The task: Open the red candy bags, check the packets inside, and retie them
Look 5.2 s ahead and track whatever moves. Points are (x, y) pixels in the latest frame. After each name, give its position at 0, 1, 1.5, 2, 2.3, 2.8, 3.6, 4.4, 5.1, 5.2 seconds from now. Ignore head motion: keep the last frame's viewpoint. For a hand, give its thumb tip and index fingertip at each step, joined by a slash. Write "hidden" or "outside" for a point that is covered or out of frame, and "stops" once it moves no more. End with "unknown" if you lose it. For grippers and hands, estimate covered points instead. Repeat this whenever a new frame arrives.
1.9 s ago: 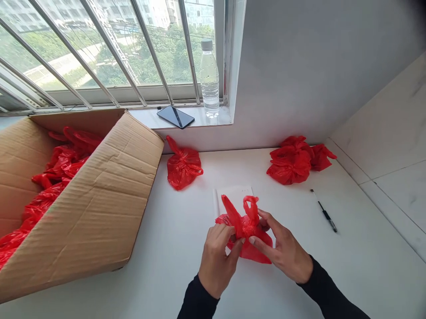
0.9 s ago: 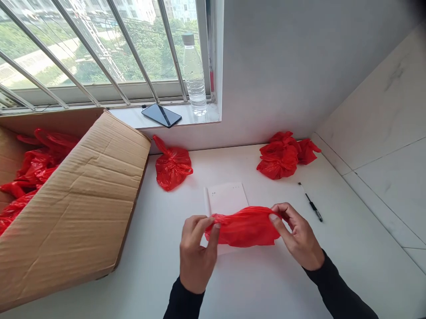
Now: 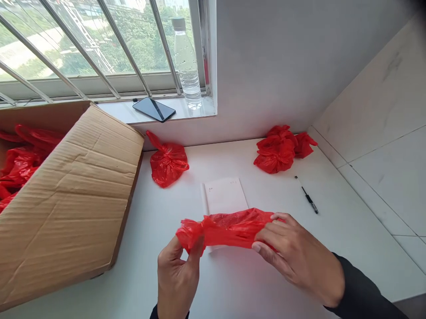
red plastic candy bag: (230, 229) (237, 236) (234, 239) (230, 245) (228, 247) (234, 250) (242, 246) (242, 245) (243, 245) (245, 244)
left hand: (203, 235)/(205, 243) (209, 247)/(219, 249) (199, 250)/(200, 226) (205, 252)/(197, 229) (207, 255)/(196, 234) (210, 255)/(198, 232) (220, 256)/(213, 228) (220, 258)/(209, 234) (195, 261)/(204, 242) (193, 265)/(205, 242)
right hand: (258, 241)/(264, 253) (247, 225)/(243, 226) unknown

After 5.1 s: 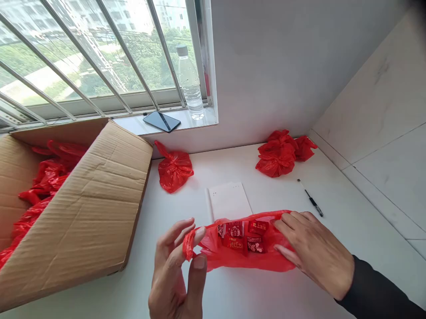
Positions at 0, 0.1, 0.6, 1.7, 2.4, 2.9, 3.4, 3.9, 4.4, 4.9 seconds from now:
red plastic candy bag: (244, 243) (245, 241) (250, 243) (251, 244) (231, 259) (241, 259) (240, 272) (240, 253) (240, 251) (246, 253)
left hand: (199, 252)/(206, 235) (197, 254)/(207, 235) (211, 249)/(210, 242) (202, 247)/(217, 249) unknown
right hand: (281, 238)/(277, 237) (283, 241)/(279, 236) (287, 243)/(278, 236) (285, 248)/(262, 247) (266, 286)/(244, 271) (256, 282)/(243, 260) (241, 248)/(236, 256) (269, 217)/(269, 225) (247, 250)/(238, 230) (261, 236)/(249, 226)

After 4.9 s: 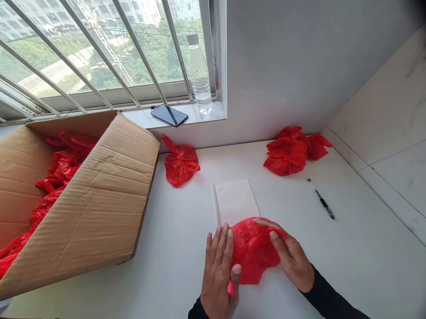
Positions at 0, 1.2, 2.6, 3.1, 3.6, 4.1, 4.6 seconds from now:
red plastic candy bag: (253, 251) (191, 162) (199, 156) stops
red plastic candy bag: (285, 158) (285, 158) (285, 158) (285, 158) (270, 184) (237, 218) (237, 219)
left hand: (234, 261)/(232, 233) (194, 159)/(187, 150) (209, 183)/(207, 173) unknown
right hand: (270, 235)/(256, 224) (277, 220)/(278, 212) (279, 201)/(277, 193) (283, 164)/(286, 162) (283, 180)/(280, 178) (268, 215)/(264, 215) (252, 224)/(248, 224)

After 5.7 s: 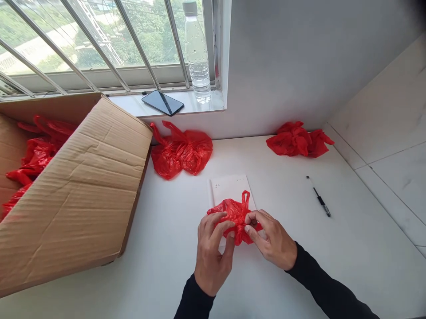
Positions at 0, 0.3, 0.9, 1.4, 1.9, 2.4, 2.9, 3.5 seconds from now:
red plastic candy bag: (233, 220) (230, 220) (236, 221) (236, 223) (234, 222) (233, 226) (233, 231) (235, 237)
left hand: (231, 233)/(236, 228) (238, 230)/(238, 230) (222, 214)/(223, 217) (225, 223)/(228, 217) (227, 230)/(228, 225) (221, 229)/(226, 225) (220, 240)/(222, 228) (217, 242)/(225, 234)
right hand: (249, 228)/(248, 230) (248, 232)/(246, 233) (248, 234)/(247, 235) (251, 230)/(249, 231) (249, 225)/(249, 227) (247, 224)/(247, 230) (257, 222)/(253, 208) (255, 224)/(253, 223)

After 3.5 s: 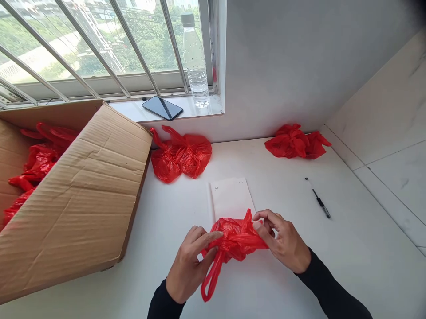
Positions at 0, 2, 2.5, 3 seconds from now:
red plastic candy bag: (234, 240) (225, 258) (235, 255) (233, 252)
left hand: (217, 246)/(224, 238) (214, 287)/(206, 289) unknown
right hand: (254, 227)/(253, 226) (257, 272)/(250, 278) (258, 247)/(248, 218) (237, 254)/(234, 258)

